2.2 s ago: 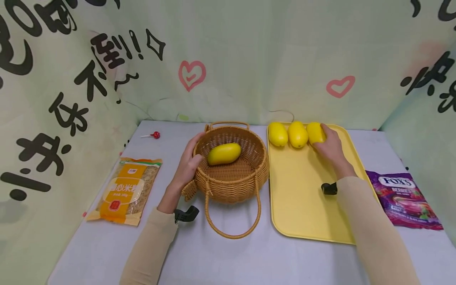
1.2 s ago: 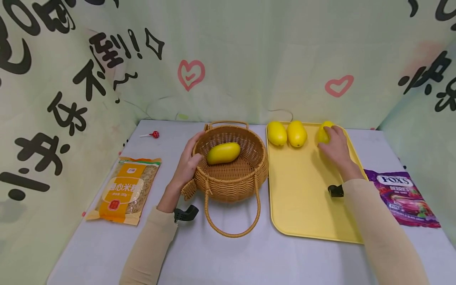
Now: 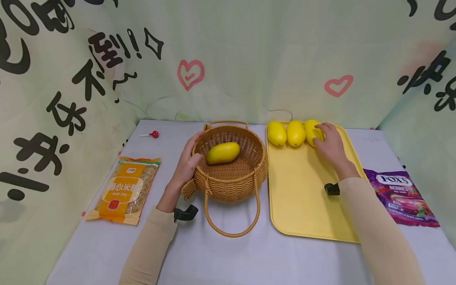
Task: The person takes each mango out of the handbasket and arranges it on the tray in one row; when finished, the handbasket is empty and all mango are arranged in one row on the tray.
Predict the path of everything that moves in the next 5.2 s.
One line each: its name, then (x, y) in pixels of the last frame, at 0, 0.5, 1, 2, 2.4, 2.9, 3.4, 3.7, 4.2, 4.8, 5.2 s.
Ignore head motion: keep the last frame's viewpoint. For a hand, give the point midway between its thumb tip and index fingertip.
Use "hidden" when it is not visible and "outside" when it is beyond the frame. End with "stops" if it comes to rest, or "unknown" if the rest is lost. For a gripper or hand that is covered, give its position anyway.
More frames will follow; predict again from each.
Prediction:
yellow mango: (223, 153) (223, 153) (223, 153) (223, 153) (223, 153) (223, 153) (221, 155) (221, 155) (221, 155) (223, 161) (225, 162)
right hand: (319, 133) (316, 123) (296, 116) (244, 137) (231, 145) (226, 149) (228, 153) (228, 155) (229, 155) stops

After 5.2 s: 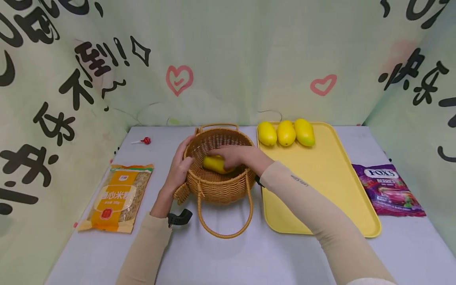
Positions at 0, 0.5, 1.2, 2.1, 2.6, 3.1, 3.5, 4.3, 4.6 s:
yellow mango: (217, 164) (218, 164) (220, 156) (238, 138) (265, 128) (285, 124) (299, 123) (318, 126) (324, 128)
right hand: (222, 160) (223, 160) (225, 152) (247, 137) (273, 127) (295, 123) (306, 122) (325, 124) (330, 127)

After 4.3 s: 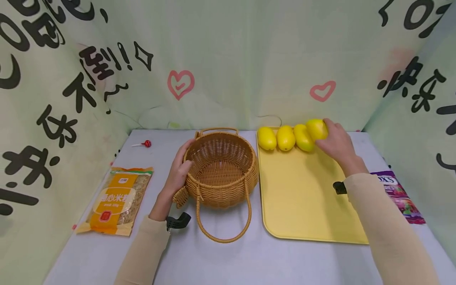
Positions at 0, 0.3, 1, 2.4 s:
yellow mango: (318, 131) (323, 133) (323, 141) (324, 139)
right hand: (325, 129) (330, 133) (331, 139) (337, 132)

